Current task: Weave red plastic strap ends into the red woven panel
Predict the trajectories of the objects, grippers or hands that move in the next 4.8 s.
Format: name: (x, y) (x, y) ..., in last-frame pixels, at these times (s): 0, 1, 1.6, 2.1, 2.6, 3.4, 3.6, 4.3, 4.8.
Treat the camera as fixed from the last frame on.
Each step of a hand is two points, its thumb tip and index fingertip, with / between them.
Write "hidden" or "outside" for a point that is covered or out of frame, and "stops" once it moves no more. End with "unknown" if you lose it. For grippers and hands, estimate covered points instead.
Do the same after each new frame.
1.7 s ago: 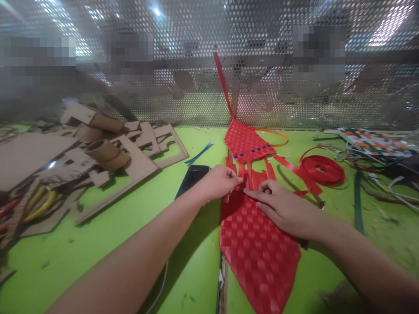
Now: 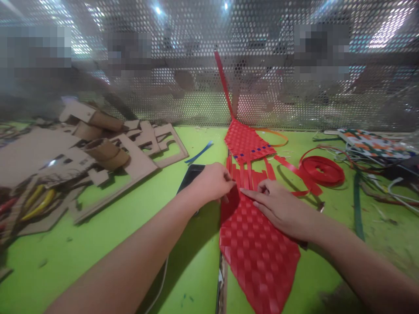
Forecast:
left hand: (235, 186)/(232, 193) (239, 192)/(230, 201) (230, 192)/(223, 198) (233, 183)/(230, 187) (236, 175)/(233, 193) (239, 181)/(230, 193) (240, 182)/(230, 190) (228, 189)/(234, 193) (223, 188)/(231, 191)
right hand: (255, 201)/(240, 192) (255, 202)/(242, 191) (255, 204)/(244, 191) (251, 208)/(238, 193) stops

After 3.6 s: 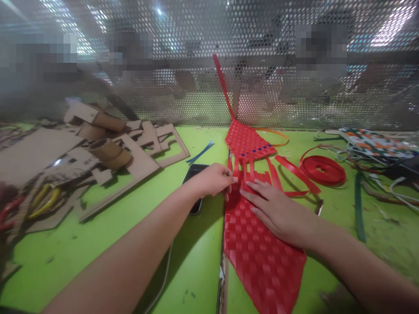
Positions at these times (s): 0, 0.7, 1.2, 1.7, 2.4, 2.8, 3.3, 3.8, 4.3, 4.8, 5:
left hand: (241, 182)/(231, 189) (229, 188)/(235, 192) (224, 188)/(232, 191) (218, 185)/(224, 190) (270, 237)/(252, 192) (269, 236)/(252, 192) (269, 234)/(249, 189) (268, 232)/(249, 192) (268, 241)/(249, 194) (246, 208)/(240, 192) (242, 228)/(232, 202)
right hand: (253, 209)/(240, 193) (253, 208)/(240, 193) (254, 209)/(241, 193) (264, 220)/(259, 180) (271, 221)/(271, 194) (284, 217)/(278, 192) (272, 223)/(271, 190) (272, 220)/(272, 199) (274, 218)/(275, 204) stops

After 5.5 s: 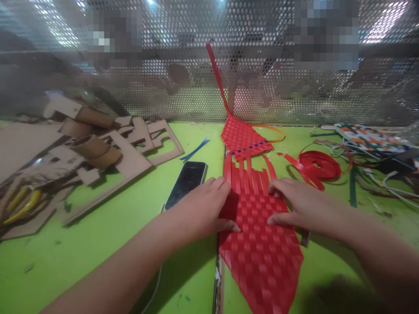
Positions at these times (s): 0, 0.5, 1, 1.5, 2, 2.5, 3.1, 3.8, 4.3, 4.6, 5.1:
left hand: (241, 231)/(227, 205) (240, 232)/(229, 204) (241, 230)/(242, 198) (239, 229)/(241, 199) (241, 230)/(238, 200) (240, 229)/(236, 203) (223, 184)/(220, 189) (221, 189)/(220, 192) (240, 205)/(226, 192) (246, 218)/(225, 195) (245, 218)/(224, 194)
right hand: (270, 217)/(271, 200) (269, 216)/(261, 199) (267, 218)/(257, 199) (268, 216)/(257, 199) (267, 216)/(257, 197) (268, 215)/(257, 199) (262, 217)/(260, 192) (260, 217)/(261, 193) (263, 220)/(269, 195) stops

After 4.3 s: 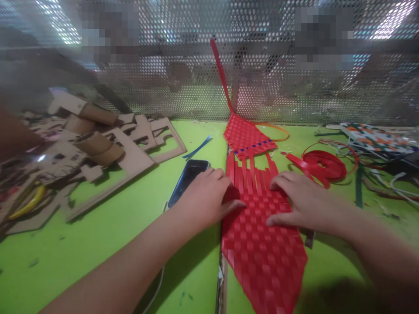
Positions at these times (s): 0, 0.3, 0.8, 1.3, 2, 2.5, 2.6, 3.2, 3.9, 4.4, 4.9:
left hand: (243, 204)/(229, 191) (249, 218)/(227, 193) (248, 217)/(227, 193) (249, 218)/(228, 195) (208, 175)/(187, 172) (258, 216)/(245, 202) (260, 218)/(247, 200) (261, 217)/(250, 189) (261, 218)/(250, 190) (247, 202)/(242, 185) (204, 176)/(190, 159)
right hand: (266, 220)/(272, 194) (268, 220)/(274, 196) (268, 218)/(274, 196) (268, 219)/(276, 199) (268, 219)/(276, 199) (268, 220)/(276, 199) (268, 219)/(274, 198) (269, 218)/(263, 194) stops

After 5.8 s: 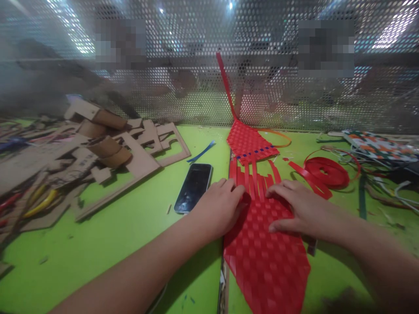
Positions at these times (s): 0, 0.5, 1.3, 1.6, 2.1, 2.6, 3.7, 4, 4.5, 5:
left hand: (242, 202)/(241, 199) (242, 202)/(240, 198) (252, 267)/(247, 210) (257, 273)/(247, 210) (258, 267)/(248, 198) (275, 281)/(246, 211) (275, 288)/(246, 213) (272, 275)/(240, 217) (270, 271)/(235, 216) (268, 258)/(238, 215)
right hand: (269, 225)/(266, 200) (268, 224)/(267, 201) (273, 223)/(272, 209) (273, 224)/(272, 209) (283, 243)/(269, 206) (280, 250)/(268, 209) (282, 246)/(279, 219) (282, 249)/(278, 218) (281, 251)/(278, 216) (280, 250)/(275, 218)

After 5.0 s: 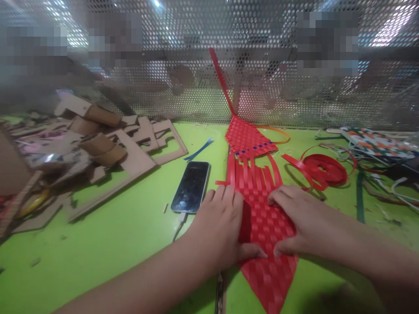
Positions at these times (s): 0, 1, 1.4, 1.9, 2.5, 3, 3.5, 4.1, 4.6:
red woven panel: (257, 208) (258, 207) (257, 207) (257, 204) (256, 203) (257, 205) (257, 206) (257, 206) (262, 198)
long red plastic strap: (304, 167) (304, 167) (304, 167) (304, 167) (304, 167) (304, 167) (299, 162) (307, 157) (304, 169)
left hand: (266, 256)/(237, 213) (272, 265)/(249, 220) (262, 304)/(249, 218) (259, 291)/(248, 218) (256, 267)/(243, 220) (246, 222)/(233, 199) (217, 184)/(222, 187) (232, 187)/(231, 189) (257, 188)/(243, 187)
right hand: (279, 247)/(273, 216) (280, 244)/(270, 221) (277, 245)/(263, 220) (281, 252)/(266, 221) (277, 250)/(269, 220) (278, 237)/(272, 206) (281, 183)/(280, 184) (281, 181)/(284, 180) (297, 163)/(290, 155)

